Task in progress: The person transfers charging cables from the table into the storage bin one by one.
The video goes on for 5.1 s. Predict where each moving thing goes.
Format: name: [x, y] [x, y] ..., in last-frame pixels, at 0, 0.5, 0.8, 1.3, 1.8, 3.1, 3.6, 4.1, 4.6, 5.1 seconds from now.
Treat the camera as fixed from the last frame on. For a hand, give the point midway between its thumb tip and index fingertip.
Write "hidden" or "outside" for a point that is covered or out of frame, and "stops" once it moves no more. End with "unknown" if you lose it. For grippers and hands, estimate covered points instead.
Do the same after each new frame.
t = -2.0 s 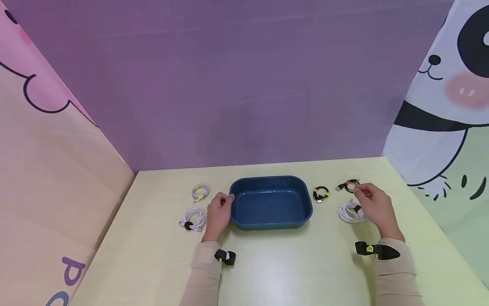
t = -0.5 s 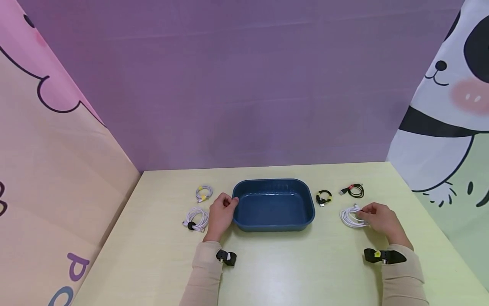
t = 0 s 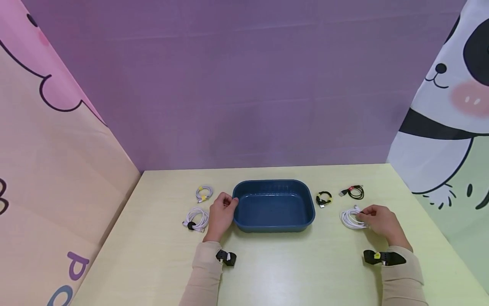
coiled white cable with black strap: [355, 218] [352, 217] [351, 217] [348, 210] [345, 204] [335, 198] [331, 198] [329, 197] [326, 198] [320, 199]
right hand: [351, 213] [349, 212] [347, 211] [345, 204] [341, 199] [333, 193] [329, 192] [327, 191] [323, 191] [318, 193]

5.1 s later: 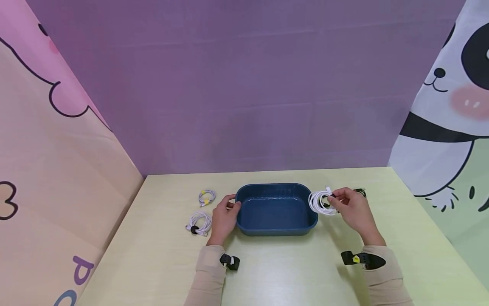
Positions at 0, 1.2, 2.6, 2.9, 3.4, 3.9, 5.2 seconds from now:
coiled white cable with black strap: [323, 202] [315, 203] [304, 207] [301, 208] [298, 213] [296, 215] [295, 219]
right hand: [321, 196] [313, 197] [300, 200] [297, 200] [293, 205] [291, 206] [288, 211]

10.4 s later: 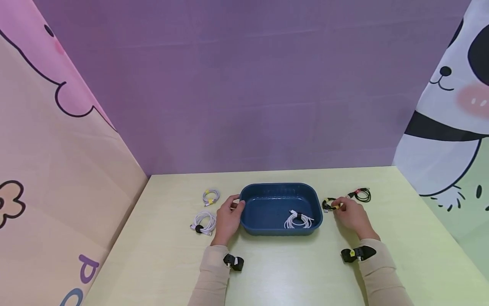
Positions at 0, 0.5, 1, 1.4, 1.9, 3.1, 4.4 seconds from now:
coiled black cable with yellow ties: [330, 204] [332, 206] [332, 205] [332, 204] [331, 202] [332, 196] [326, 191]
right hand: [325, 207] [324, 209] [324, 209] [324, 208] [323, 206] [324, 199] [318, 195]

